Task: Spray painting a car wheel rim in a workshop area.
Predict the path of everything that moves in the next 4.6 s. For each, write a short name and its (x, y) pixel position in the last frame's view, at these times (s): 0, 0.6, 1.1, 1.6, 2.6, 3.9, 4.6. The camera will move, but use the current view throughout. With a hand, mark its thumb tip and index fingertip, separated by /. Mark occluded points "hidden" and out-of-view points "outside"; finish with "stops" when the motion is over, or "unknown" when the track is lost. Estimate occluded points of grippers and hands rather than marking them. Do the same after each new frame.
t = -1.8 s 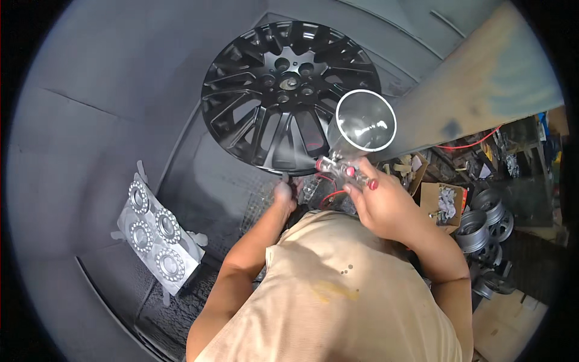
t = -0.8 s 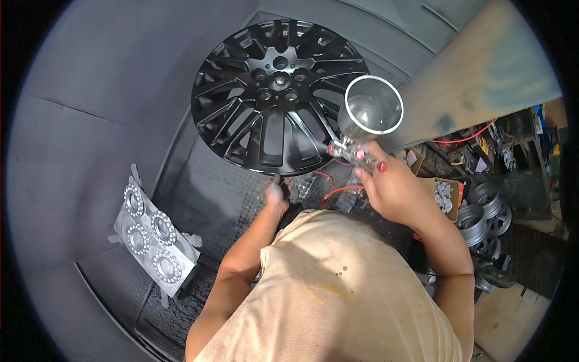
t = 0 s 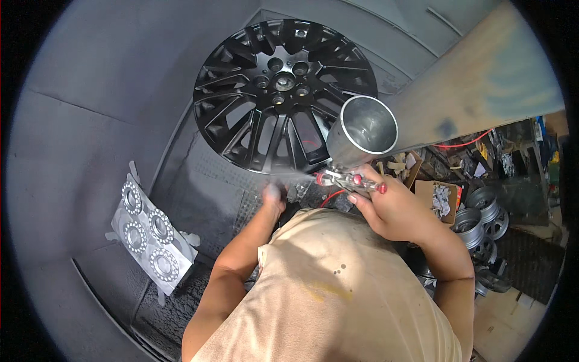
metal spray gun with paint cup: (352, 165) (365, 138) (373, 131) (370, 154) (371, 159) (370, 108) (378, 119)
left hand: (275, 177)/(276, 175) (271, 173)/(272, 170) (296, 178)/(297, 177) (270, 174)/(272, 170) (284, 175)/(283, 170) (296, 180)/(297, 175) (279, 174)/(281, 169)
right hand: (355, 203)/(354, 183) (369, 168)/(369, 146) (372, 163)/(372, 141) (375, 183)/(373, 165) (375, 193)/(373, 170) (370, 140)/(372, 122) (373, 153)/(373, 137)

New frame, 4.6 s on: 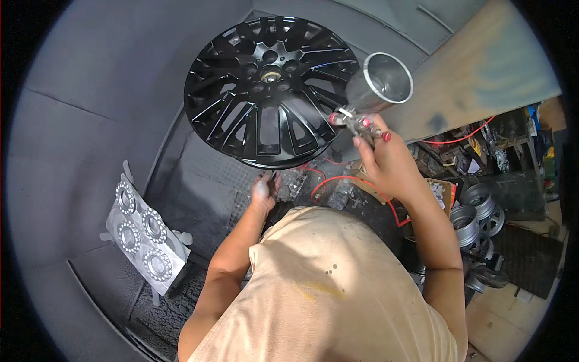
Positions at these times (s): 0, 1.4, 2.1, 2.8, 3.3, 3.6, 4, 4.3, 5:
black car wheel rim: (271, 85) (270, 93) (284, 99) (278, 96) (281, 98) (283, 97) stops
metal spray gun with paint cup: (363, 110) (350, 88) (304, 44) (317, 65) (321, 58) (313, 53) (342, 63) (323, 66) (341, 47)
left hand: (269, 172)/(271, 167) (245, 182)/(242, 187) (222, 122)/(227, 116) (252, 170)/(253, 168) (257, 174)/(259, 171) (269, 169)/(270, 165) (260, 172)/(263, 173) (234, 150)/(241, 150) (263, 175)/(269, 173)
right hand: (359, 144)/(359, 129) (342, 118)/(337, 106) (298, 70)/(299, 57) (314, 94)/(314, 81) (315, 85)/(317, 67) (310, 80)/(311, 64) (338, 89)/(341, 76) (315, 95)/(318, 91) (334, 77)/(338, 63)

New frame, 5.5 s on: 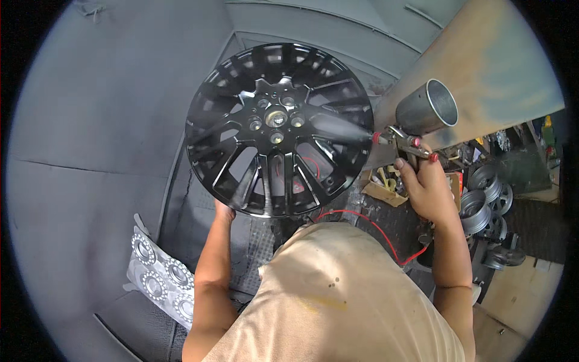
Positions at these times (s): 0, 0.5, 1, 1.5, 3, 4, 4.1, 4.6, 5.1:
black car wheel rim: (278, 125) (274, 128) (278, 126) (275, 122) (291, 126) (293, 130) stops
metal spray gun with paint cup: (410, 131) (407, 160) (407, 168) (395, 171) (307, 46) (233, 49) (237, 48) (244, 43) (248, 43)
left hand: (230, 184)/(235, 181) (295, 209)/(301, 209) (299, 209)/(303, 209) (296, 207)/(299, 207) (256, 213)/(260, 212) (235, 183)/(239, 179) (236, 185)/(241, 181) (246, 195)/(252, 193) (258, 205)/(262, 200)
right hand: (403, 162)/(404, 149) (400, 189)/(397, 177) (400, 196)/(398, 186) (388, 202)/(384, 184) (303, 83)/(312, 84) (236, 79)/(239, 76) (241, 76)/(243, 70) (246, 70)/(265, 72) (253, 70)/(264, 63)

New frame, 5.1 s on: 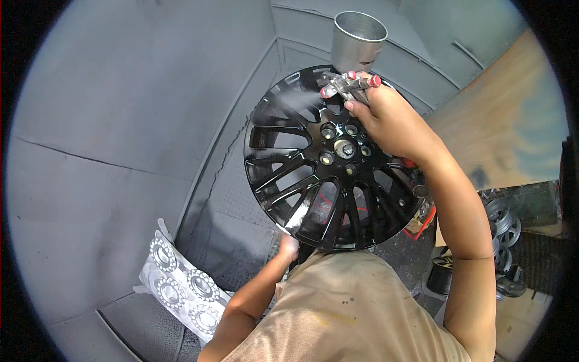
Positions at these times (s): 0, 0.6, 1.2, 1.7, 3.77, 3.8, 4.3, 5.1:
left hand: (295, 224)/(299, 219) (302, 227)/(304, 224) (285, 214)/(289, 210) (299, 231)/(299, 225) (284, 214)/(292, 214) (286, 215)/(295, 215) (291, 222)/(297, 223) (290, 216)/(297, 214)
right hand: (354, 105)/(362, 98) (348, 104)/(359, 103) (345, 105)/(359, 107) (346, 105)/(360, 109) (352, 108)/(360, 102) (352, 110)/(359, 106) (346, 112)/(358, 114) (359, 99)/(365, 87)

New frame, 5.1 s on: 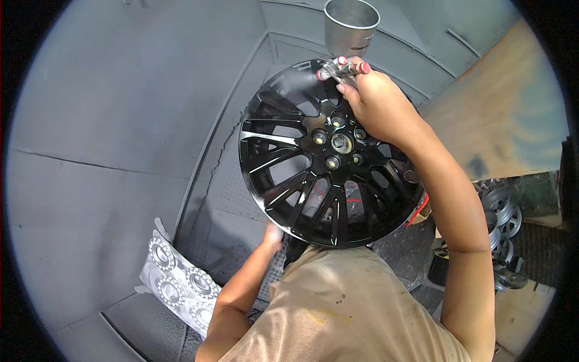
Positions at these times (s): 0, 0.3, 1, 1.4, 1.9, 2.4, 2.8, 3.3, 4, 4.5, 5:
black car wheel rim: (337, 148) (336, 148) (336, 146) (336, 146) (334, 146) (334, 144) (334, 144) (333, 143) (331, 142) (325, 143) (318, 140)
metal spray gun with paint cup: (345, 56) (331, 64) (341, 54) (338, 58) (337, 59) (336, 63) (337, 63) (338, 58) (365, 49) (447, 86) (478, 167)
left hand: (285, 211)/(291, 209) (294, 220)/(299, 219) (273, 202)/(277, 200) (282, 209)/(287, 206) (299, 221)/(302, 220) (306, 230)/(307, 220) (299, 227)/(300, 220) (293, 225)/(295, 220) (270, 199)/(272, 196) (253, 155)/(258, 152) (281, 186)/(281, 179)
right hand: (344, 87)/(350, 74) (337, 97)/(339, 89) (340, 85)/(349, 83) (341, 92)/(349, 90) (340, 95)/(350, 94) (337, 93)/(344, 85) (340, 90)/(346, 80) (338, 87)/(346, 78) (361, 79)/(370, 74) (439, 105)/(446, 103) (470, 186)/(473, 177)

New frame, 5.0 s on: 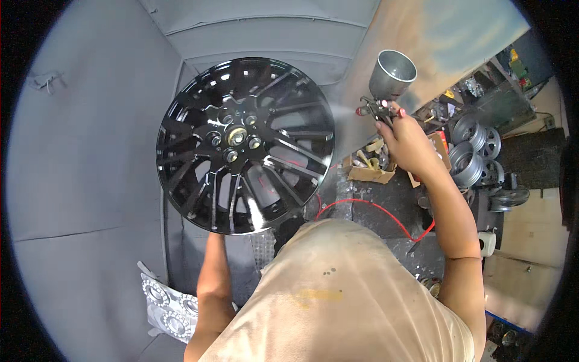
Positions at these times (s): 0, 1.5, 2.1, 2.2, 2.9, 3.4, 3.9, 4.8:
black car wheel rim: (242, 142) (223, 144) (229, 142) (230, 141) (246, 136) (247, 144) (252, 140) (237, 144)
metal spray gun with paint cup: (384, 100) (400, 148) (390, 175) (387, 180) (296, 211) (204, 187) (234, 54) (379, 186)
left hand: (223, 196)/(223, 190) (298, 256)/(291, 255) (294, 234)/(288, 238) (295, 228)/(292, 232) (273, 224)/(272, 219) (262, 205)/(267, 202) (274, 205)/(282, 204) (287, 248)/(290, 255)
right hand: (381, 123)/(384, 113) (398, 164)/(393, 155) (391, 194)/(385, 183) (387, 200)/(382, 189) (307, 232)/(300, 217) (218, 215)/(215, 202) (235, 83)/(238, 74) (374, 200)/(372, 198)

